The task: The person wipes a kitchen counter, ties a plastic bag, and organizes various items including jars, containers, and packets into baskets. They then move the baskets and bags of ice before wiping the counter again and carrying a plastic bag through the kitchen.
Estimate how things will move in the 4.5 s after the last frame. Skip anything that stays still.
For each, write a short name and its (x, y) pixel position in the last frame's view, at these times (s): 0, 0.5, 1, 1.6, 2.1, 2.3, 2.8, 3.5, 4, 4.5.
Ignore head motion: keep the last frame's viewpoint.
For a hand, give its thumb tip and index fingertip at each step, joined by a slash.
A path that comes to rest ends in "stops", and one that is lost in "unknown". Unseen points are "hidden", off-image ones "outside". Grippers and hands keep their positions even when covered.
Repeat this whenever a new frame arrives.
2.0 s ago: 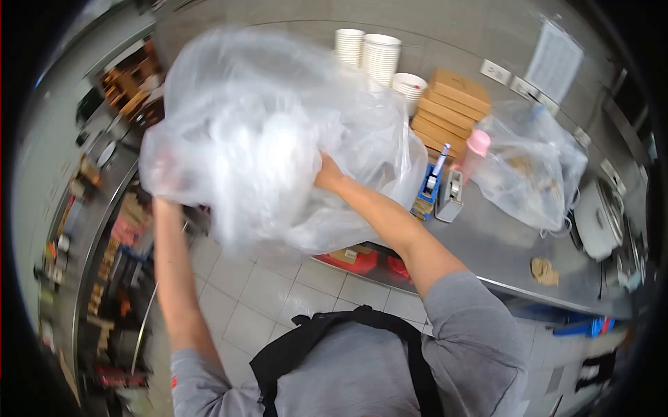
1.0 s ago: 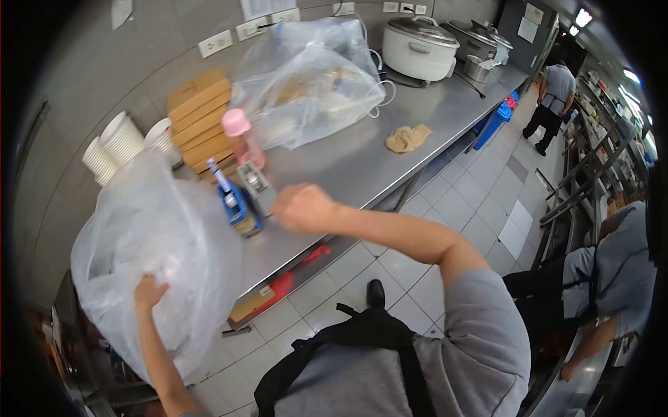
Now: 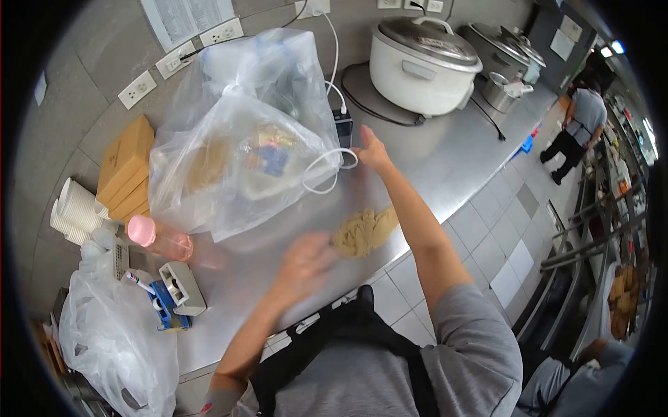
black power bank: (343, 136) (361, 112) (378, 104) (374, 104) (359, 115) (355, 112) stops
left hand: (326, 277)/(335, 252) (382, 244)/(388, 222) (387, 234)/(391, 214) (388, 235)/(390, 212) (325, 190)/(330, 169) (208, 121)/(203, 107) (229, 97)/(223, 91) (221, 89)/(220, 88) (195, 86)/(196, 94) (150, 110)/(154, 117)
right hand: (354, 150)/(362, 129) (355, 132)/(349, 114) (369, 118)/(364, 107) (367, 116)/(363, 105) (373, 127)/(368, 107) (393, 99)/(390, 85) (235, 88)/(232, 84) (233, 91)/(231, 86) (271, 32)/(271, 40) (263, 95)/(274, 91)

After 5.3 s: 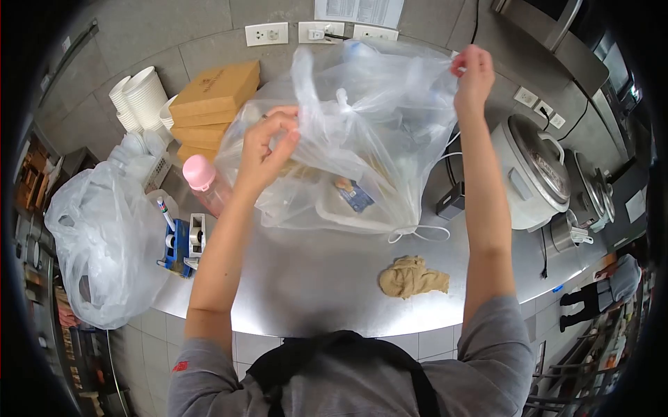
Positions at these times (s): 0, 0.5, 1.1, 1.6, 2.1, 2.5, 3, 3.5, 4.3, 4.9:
large clear plastic bag with handles: (339, 141) (340, 146) (340, 144) (340, 144) (341, 143) (338, 145) (340, 142) (339, 142) (341, 147) (353, 151)
left hand: (297, 132)/(294, 132) (319, 119)/(315, 113) (336, 146)/(325, 129) (325, 140)/(325, 134) (333, 126)/(331, 125) (328, 121)/(328, 118) (322, 112)/(322, 109) (320, 114)/(319, 113) (322, 122)/(320, 119) (328, 122)/(329, 119)
right hand: (467, 49)/(462, 52) (349, 133)/(349, 125) (347, 143)/(347, 137) (348, 136)/(345, 132) (350, 130)/(349, 124) (346, 134)/(347, 128) (339, 116)/(349, 116) (338, 118)/(344, 111) (345, 137)/(349, 130) (351, 142)/(356, 140)

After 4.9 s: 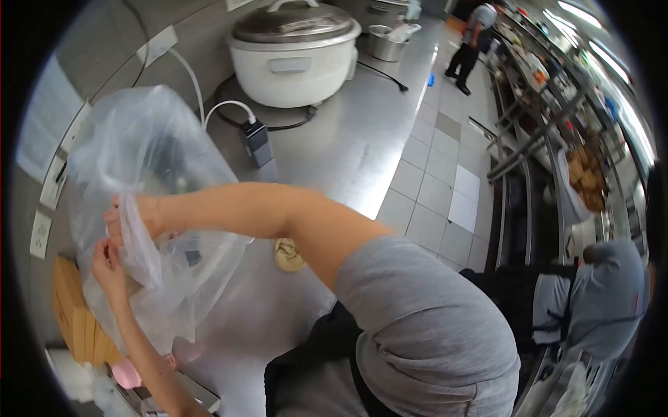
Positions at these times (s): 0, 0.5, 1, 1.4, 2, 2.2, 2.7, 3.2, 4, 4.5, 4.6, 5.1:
large clear plastic bag with handles: (155, 219) (157, 214) (150, 216) (150, 210) (148, 215) (148, 214) (151, 217) (130, 242) (117, 257) stops
left hand: (110, 245)/(108, 242) (117, 244)/(117, 240) (117, 248)/(112, 237) (107, 251)/(98, 238) (97, 246)/(94, 237) (107, 239)/(105, 231) (100, 242)/(102, 233) (106, 246)/(106, 247) (100, 253)/(98, 242) (117, 270)/(118, 267) (114, 273)/(111, 268) (106, 247)/(109, 244)
right hand: (125, 244)/(126, 237) (125, 237)/(125, 227) (122, 227)/(121, 218) (108, 229)/(108, 222) (109, 239)/(110, 234) (114, 237)/(116, 234) (105, 241)/(104, 234) (112, 229)/(106, 226) (106, 238)/(101, 229) (114, 238)/(112, 233) (113, 238)/(111, 233) (114, 232)/(110, 229)

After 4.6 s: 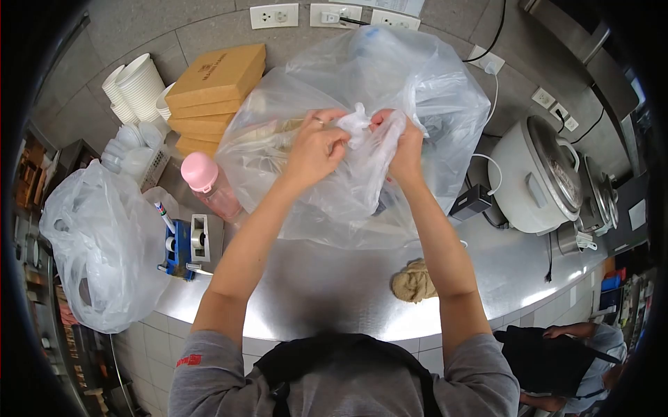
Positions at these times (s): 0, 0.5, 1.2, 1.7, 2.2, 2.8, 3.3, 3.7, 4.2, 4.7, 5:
large clear plastic bag with handles: (355, 138) (353, 139) (356, 135) (345, 140) (346, 137) (346, 139) (365, 142) (375, 145) (364, 144) (364, 176) (357, 165)
left hand: (336, 138)/(341, 133) (355, 119)/(357, 120) (355, 112)/(357, 109) (346, 130)/(339, 117) (355, 139)/(352, 136) (354, 138)/(350, 129) (358, 136)/(359, 127) (352, 137)/(347, 133) (348, 139)/(350, 129) (249, 309)/(213, 307) (242, 347)/(217, 343)
right hand: (373, 127)/(376, 122) (378, 125)/(377, 119) (387, 127)/(386, 121) (369, 136)/(370, 127) (385, 128)/(385, 116) (365, 119)/(363, 110) (336, 207)/(342, 203) (368, 160)/(371, 153) (366, 144)/(360, 125) (376, 152)/(365, 136) (373, 147)/(362, 131)

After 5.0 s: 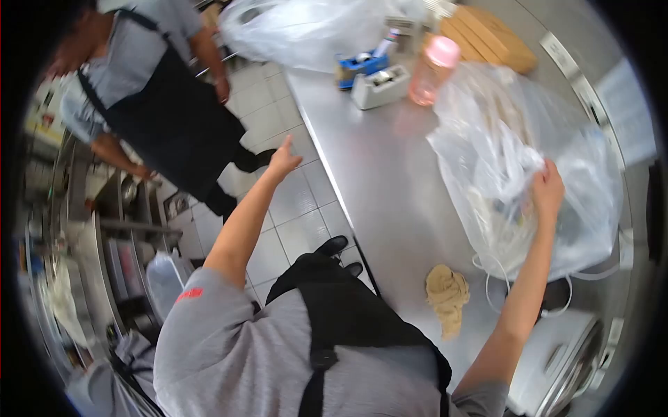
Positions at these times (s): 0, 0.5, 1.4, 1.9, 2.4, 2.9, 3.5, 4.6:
large clear plastic bag with handles: (522, 172) (524, 166) (545, 173) (542, 171) (538, 174) (547, 168) (547, 171) (543, 173)
left hand: (299, 161)/(289, 138) (294, 151)/(297, 128) (545, 142)/(550, 138) (537, 164)/(536, 156) (549, 149)/(546, 146) (552, 152)/(557, 148) (550, 157)/(552, 152) (544, 139)/(544, 137)
right hand: (541, 174)/(545, 160) (542, 177)/(544, 165) (545, 171)/(550, 172) (547, 171)/(551, 167) (554, 174)/(558, 174) (559, 146)/(563, 147) (560, 168)/(561, 167) (548, 159)/(551, 155)

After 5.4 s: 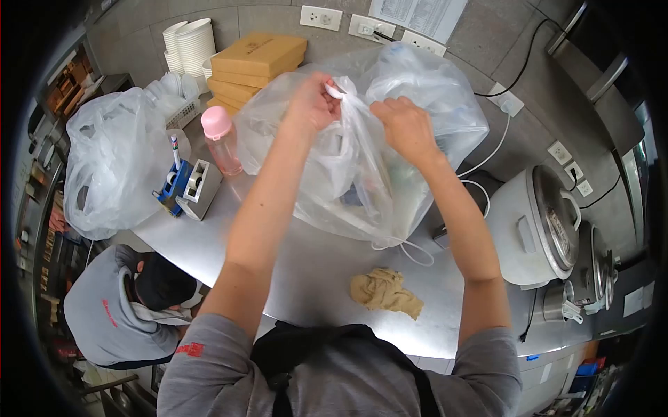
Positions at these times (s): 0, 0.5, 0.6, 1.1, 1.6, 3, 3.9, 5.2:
large clear plastic bag with handles: (360, 141) (378, 154) (372, 150) (363, 153) (352, 190) (363, 179) (361, 172) (372, 151)
white perforated plastic basket: hidden hidden hidden (389, 224) (389, 224) (389, 224) (383, 206) (408, 278)
jar with gold lid and blue label: hidden hidden hidden (374, 206) (374, 206) (374, 206) (375, 203) (390, 271)
small white bowl: hidden hidden hidden hidden hidden (382, 163) (373, 162) (382, 211)
dark green tray with flower ornament: hidden hidden hidden hidden (397, 201) hidden (414, 176) (426, 217)
left hand: (332, 73)/(329, 84) (328, 68)/(332, 52) (350, 122)/(352, 98) (341, 245)/(352, 225) (387, 368)/(392, 348) (295, 213)/(289, 180) (345, 212)/(348, 208) (316, 282)/(323, 266)
right hand: (385, 117)/(382, 115) (392, 121)/(390, 116) (428, 108)/(428, 102) (421, 267)/(425, 268) (414, 271)/(414, 256) (373, 273)/(379, 272) (418, 247)/(423, 241) (444, 213)/(456, 196)

